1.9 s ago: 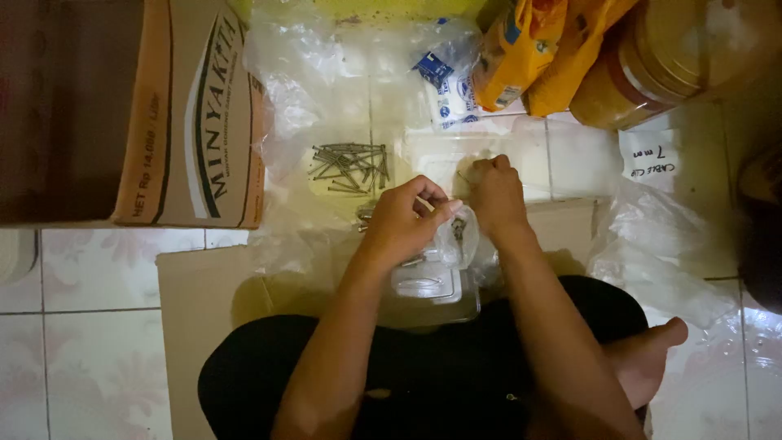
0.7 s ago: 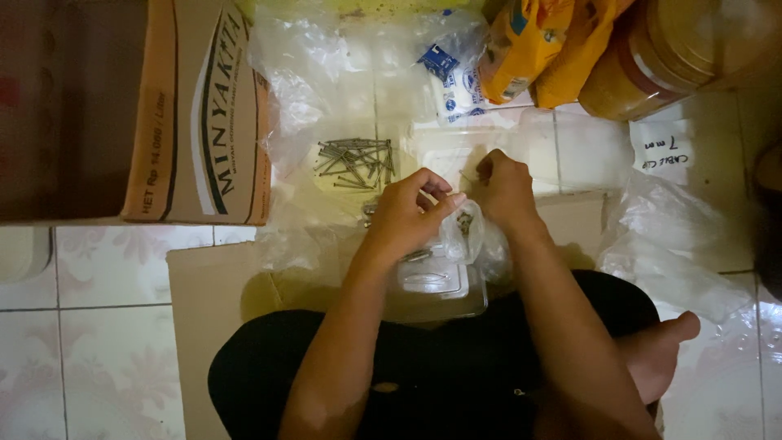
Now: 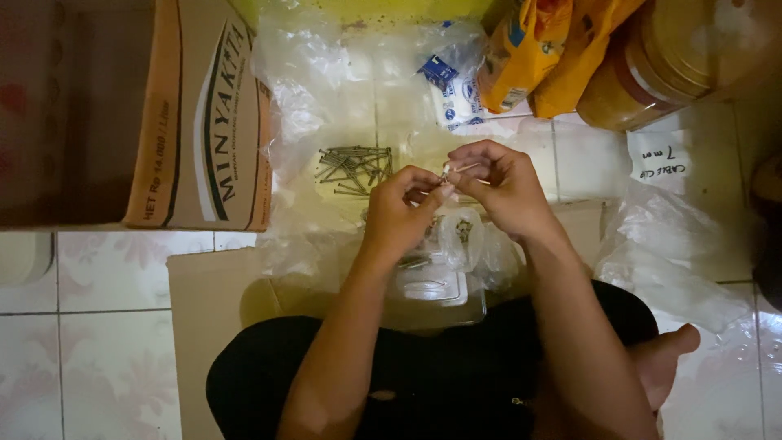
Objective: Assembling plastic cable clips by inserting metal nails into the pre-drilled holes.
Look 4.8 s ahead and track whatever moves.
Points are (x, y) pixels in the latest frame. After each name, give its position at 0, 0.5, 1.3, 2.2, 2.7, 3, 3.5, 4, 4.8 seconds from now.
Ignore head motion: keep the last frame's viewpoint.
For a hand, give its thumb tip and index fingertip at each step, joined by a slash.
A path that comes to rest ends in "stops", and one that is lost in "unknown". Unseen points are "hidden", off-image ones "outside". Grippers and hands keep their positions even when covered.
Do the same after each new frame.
small white cable clip: (447, 175) (454, 159) (455, 161) (467, 215) (455, 206) (457, 203) (457, 196) (443, 186) (447, 186)
left hand: (448, 191)/(438, 182) (441, 190)/(440, 176) (440, 191)/(440, 179) (469, 229)/(457, 212) (463, 222)/(446, 197) (459, 206)/(450, 189) (451, 197)/(446, 185) stops
right hand: (451, 178)/(454, 156) (458, 164)/(459, 149) (458, 169)/(457, 154) (468, 157)/(482, 158) (469, 171)/(476, 167) (459, 194)/(461, 185) (465, 187)/(463, 182) (458, 190)/(458, 182) (457, 182)/(453, 181)

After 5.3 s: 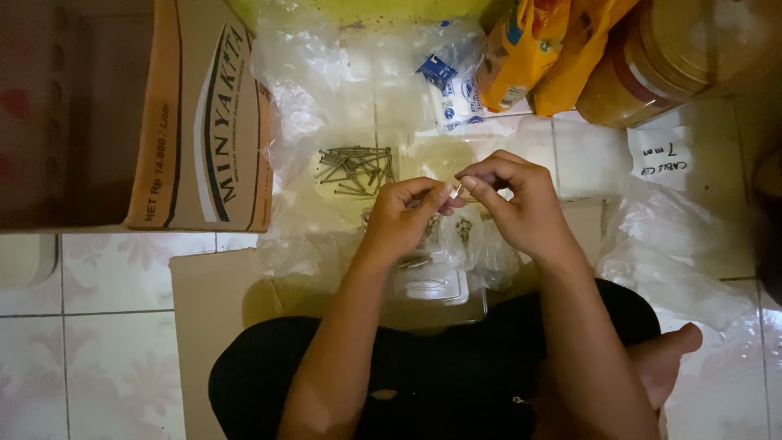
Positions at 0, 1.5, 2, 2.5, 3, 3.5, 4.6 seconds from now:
small white cable clip: (455, 192) (466, 225) (469, 203) (455, 194) (468, 195) (447, 183) (452, 185)
left hand: (449, 188)/(456, 198) (448, 183)/(438, 178) (471, 218)/(458, 196) (467, 205)/(460, 193) (461, 201)/(456, 189) (443, 185)/(443, 176) (455, 196)/(451, 182)
right hand: (464, 181)/(459, 180) (479, 227)/(474, 225) (475, 194)/(482, 207) (456, 189)/(476, 204) (468, 175)/(473, 196) (456, 188)/(457, 182) (460, 184)/(462, 180)

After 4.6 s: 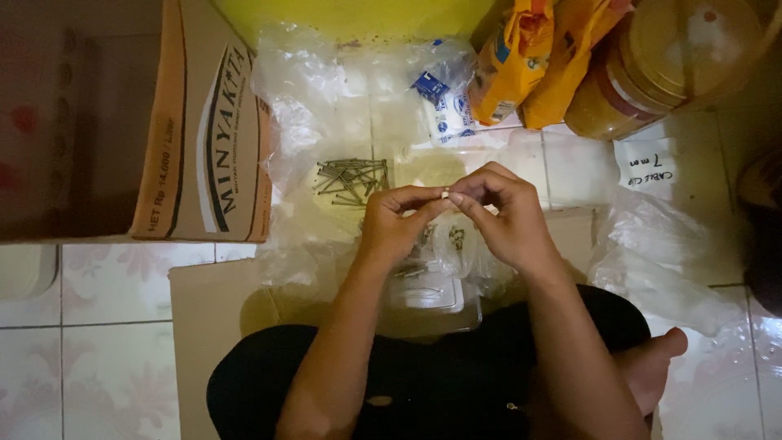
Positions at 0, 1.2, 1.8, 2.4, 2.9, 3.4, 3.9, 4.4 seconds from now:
thin metal nail: (460, 192) (460, 192) hidden hidden hidden (422, 200) (419, 204) hidden
left hand: (448, 205)/(444, 192) (455, 233)/(446, 216) (440, 209)/(439, 205) (418, 174)/(426, 186) (418, 172)/(427, 184) (399, 163)/(413, 172) (401, 162)/(412, 171) (407, 164)/(415, 172)
right hand: (452, 194)/(454, 190) (483, 202)/(476, 197) (462, 210)/(461, 195) (467, 203)/(463, 204) (466, 208)/(460, 202) (425, 205)/(420, 202) (429, 210)/(428, 207) (435, 203)/(431, 199)

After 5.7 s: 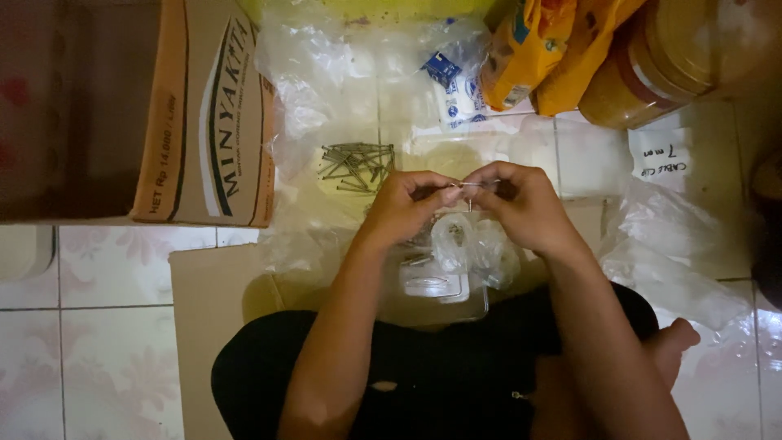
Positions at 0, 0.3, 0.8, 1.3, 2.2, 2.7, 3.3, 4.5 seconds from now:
thin metal nail: (469, 183) (479, 168) (475, 161) hidden hidden (438, 177) (433, 177) hidden
thin metal nail: (469, 203) (475, 190) (471, 186) hidden hidden hidden hidden hidden
left hand: (458, 195)/(461, 188) (450, 187)/(451, 180) (447, 175)/(450, 178) (386, 146)/(391, 143) (409, 195)/(412, 184) (419, 177)/(426, 166) (424, 179)/(428, 167) (437, 189)/(442, 180)
right hand: (467, 194)/(466, 185) (478, 173)/(476, 169) (469, 168)/(465, 160) (473, 164)/(472, 163) (467, 166)/(458, 162) (450, 172)/(451, 179) (442, 181)/(446, 177) (458, 184)/(464, 185)

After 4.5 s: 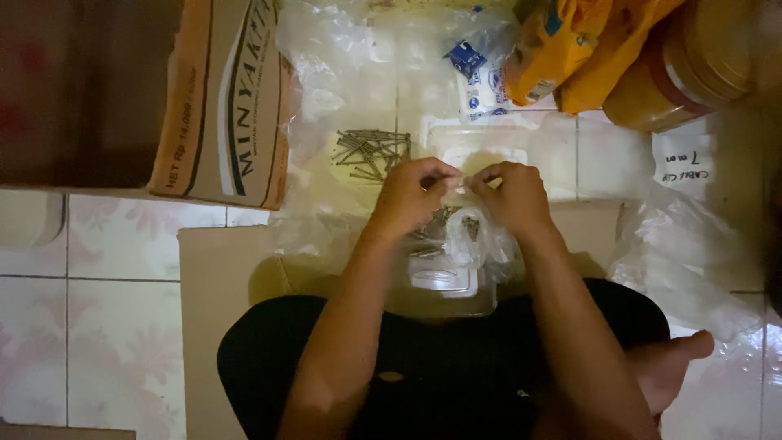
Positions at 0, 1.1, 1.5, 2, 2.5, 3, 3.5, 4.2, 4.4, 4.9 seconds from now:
thin metal nail: hidden hidden hidden hidden hidden hidden (407, 159) (428, 180) hidden hidden
small clear plastic bag: hidden hidden hidden hidden hidden (348, 117) (421, 176) (453, 195) (459, 191) (457, 185)
left hand: (453, 182)/(460, 172) (457, 184)/(454, 166) (461, 175)/(456, 176) (374, 160)/(377, 167) (293, 139)/(281, 150) (311, 146)/(278, 127) (429, 184)/(413, 155) (457, 209)/(444, 179) (450, 193)/(434, 179) (452, 197)/(459, 179)
right hand: (474, 178)/(479, 179) (469, 190)/(466, 179) (468, 161)/(461, 151) (368, 161)/(358, 154) (311, 154)/(298, 141) (333, 123)/(338, 117) (428, 187)/(441, 178) (468, 187)/(480, 183) (474, 186)/(475, 184) (450, 195)/(466, 182)

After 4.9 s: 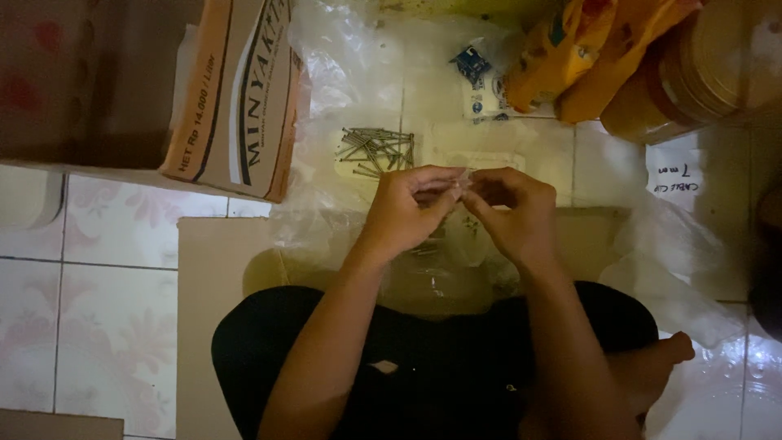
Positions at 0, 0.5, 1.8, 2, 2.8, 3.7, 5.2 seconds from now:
thin metal nail: hidden hidden hidden (492, 195) hidden hidden (470, 170)
small clear plastic bag: (463, 182) (456, 187) (464, 186) (441, 165) (456, 180) stops
left hand: (458, 194)/(465, 176) (448, 190)/(444, 178) (486, 196)/(479, 158) (471, 167)/(456, 141) (492, 197)/(480, 150) (479, 179)/(476, 153) (478, 203)/(476, 145)
right hand: (455, 192)/(471, 180) (472, 184)/(487, 177) (480, 176)/(476, 181) (511, 158)/(506, 153) (497, 202)/(492, 192) (491, 194)/(493, 188) (484, 163)/(507, 160)

